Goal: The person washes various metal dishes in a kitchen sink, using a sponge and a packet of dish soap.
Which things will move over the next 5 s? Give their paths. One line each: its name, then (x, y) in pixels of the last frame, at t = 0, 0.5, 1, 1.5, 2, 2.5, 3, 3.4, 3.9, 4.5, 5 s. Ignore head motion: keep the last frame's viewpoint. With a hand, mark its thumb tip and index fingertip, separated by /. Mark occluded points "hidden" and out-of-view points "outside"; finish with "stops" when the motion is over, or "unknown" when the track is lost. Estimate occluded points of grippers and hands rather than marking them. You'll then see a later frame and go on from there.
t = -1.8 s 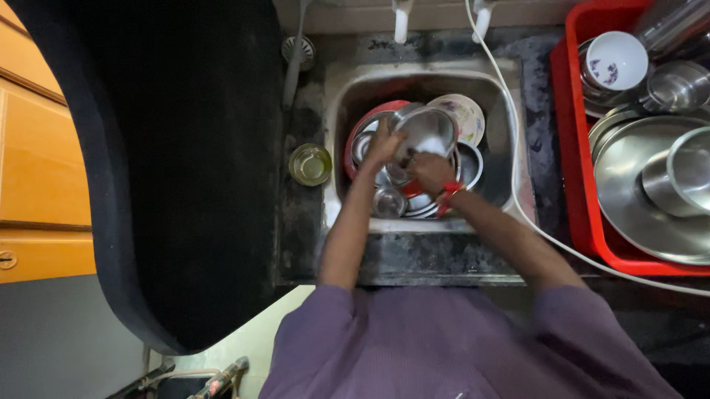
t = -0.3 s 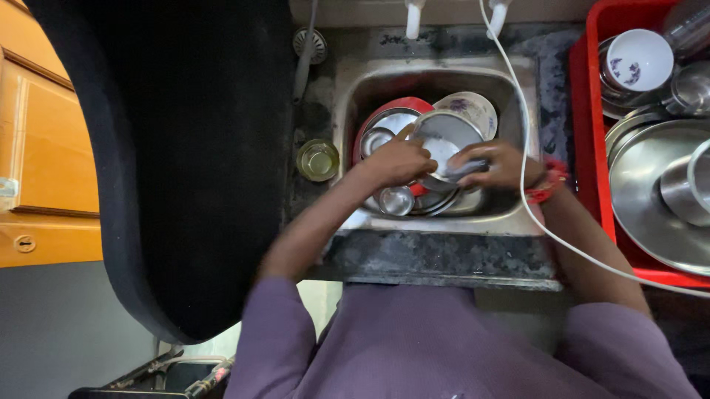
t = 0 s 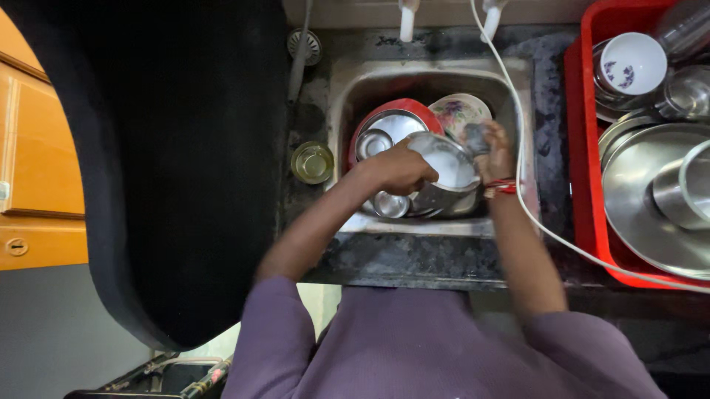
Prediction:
small steel pot: (446, 174) (450, 176) (463, 148) (402, 140) (423, 142) (434, 132) (423, 130) (425, 133) (424, 127) (430, 144) (402, 109)
grey-blue scrub sponge: (475, 137) (479, 133) (482, 129) (486, 124) (425, 107) (404, 126) (461, 102) (423, 108) (454, 95) (440, 103) (420, 156)
left hand: (416, 185)/(425, 186) (455, 157)/(453, 162) (432, 129)/(442, 129) (370, 141)/(372, 139) (389, 140)/(401, 136) (386, 127)/(409, 123) (379, 133)/(397, 132) (386, 137)/(405, 134) (389, 131)/(407, 125) (376, 135)/(409, 127) (364, 131)/(380, 119)
right hand: (490, 132)/(485, 123) (446, 153)/(431, 149) (454, 142)/(441, 132) (505, 124)/(495, 116) (415, 118)/(412, 108) (397, 144)/(396, 137) (464, 103)/(462, 93) (413, 112)/(418, 92) (449, 94)/(454, 82) (433, 110)/(428, 105) (438, 145)/(430, 139)

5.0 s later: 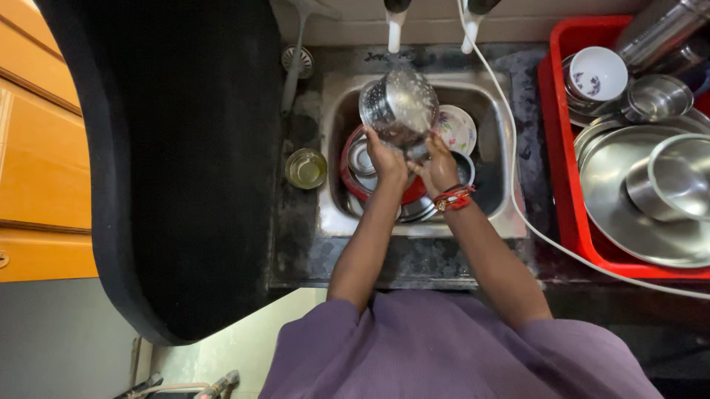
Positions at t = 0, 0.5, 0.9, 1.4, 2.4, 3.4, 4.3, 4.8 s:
small steel pot: (399, 107) (418, 128) (426, 132) (421, 133) (403, 126) (420, 142) (411, 117) (418, 121)
grey-blue scrub sponge: (418, 152) (460, 112) (428, 91) (430, 94) (434, 100) hidden hidden (397, 118)
left hand: (364, 129)/(379, 118) (377, 140)/(397, 131) (386, 141)/(402, 132) (382, 142)/(401, 133) (368, 134)/(385, 127) (390, 127)/(403, 130) (369, 129)/(385, 119) (375, 118)/(388, 121)
right hand: (435, 141)/(427, 135) (457, 112)/(458, 98) (419, 67)/(424, 79) (399, 62)/(421, 84) (421, 108)/(419, 99) (397, 135)/(398, 129) (451, 83)/(445, 71) (400, 117)/(400, 105)

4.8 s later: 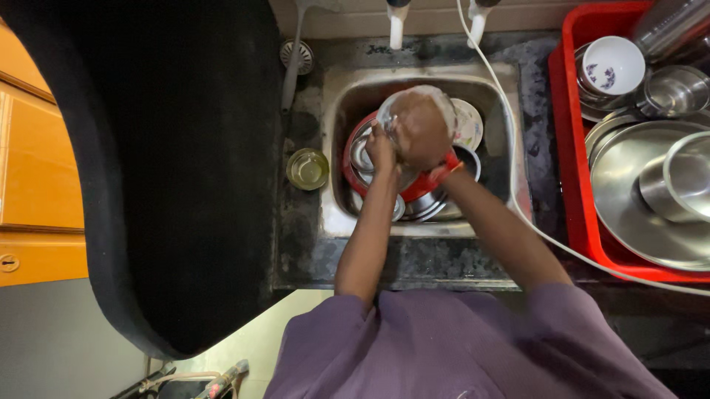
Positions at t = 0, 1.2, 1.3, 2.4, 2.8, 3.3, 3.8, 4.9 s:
small steel pot: (417, 124) (429, 141) (424, 136) (436, 137) (424, 162) (425, 142) (414, 138) (403, 146)
grey-blue scrub sponge: (395, 126) (426, 115) hidden hidden (440, 144) (417, 139) (432, 114) (421, 127)
left hand: (373, 123)/(387, 124) (406, 129)/(413, 133) (397, 126)/(404, 119) (408, 128)/(421, 118) (409, 123)/(428, 129) (397, 121)/(418, 124) (381, 121)/(399, 118) (369, 133)/(387, 127)
right hand: (398, 125)/(398, 113) (427, 112)/(425, 101) (415, 148)/(410, 127) (454, 109)/(433, 111) (435, 141)/(431, 132) (422, 166)/(408, 155) (428, 123)/(429, 104) (420, 136)/(425, 113)

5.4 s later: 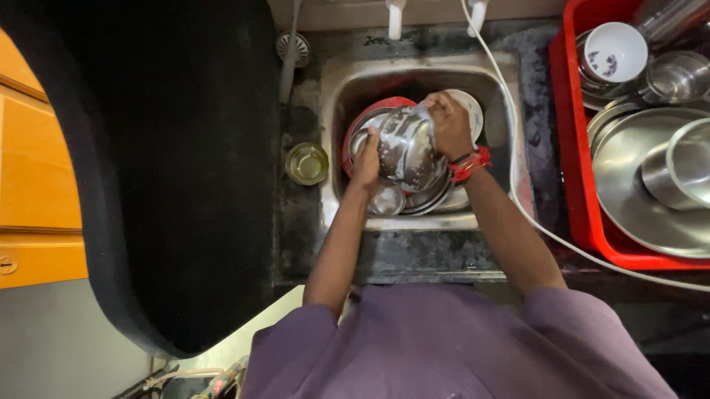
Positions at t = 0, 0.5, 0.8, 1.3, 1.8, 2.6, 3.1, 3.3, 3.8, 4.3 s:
small steel pot: (407, 149) (395, 138) (413, 138) (414, 150) (418, 153) (419, 146) (409, 126) (424, 142) (443, 155) (420, 142)
grey-blue scrub sponge: (428, 112) (414, 172) (416, 155) (418, 122) (403, 128) (409, 124) (412, 121) (419, 108) hidden hidden
left hand: (371, 130)/(388, 130) (350, 128)/(380, 116) (358, 133)/(387, 122) (375, 129)/(397, 125) (379, 134)/(395, 132) (390, 128)/(406, 134) (389, 123)/(402, 120) (416, 144)/(419, 154) (419, 158)/(426, 139) (393, 111)/(416, 119)
right hand: (434, 109)/(429, 106) (405, 171)/(412, 165) (457, 129)/(441, 116) (417, 120)/(416, 115) (404, 129)/(403, 113) (404, 134)/(404, 115) (406, 148)/(402, 131) (417, 113)/(409, 106) (441, 127)/(432, 124) (405, 161)/(402, 143)

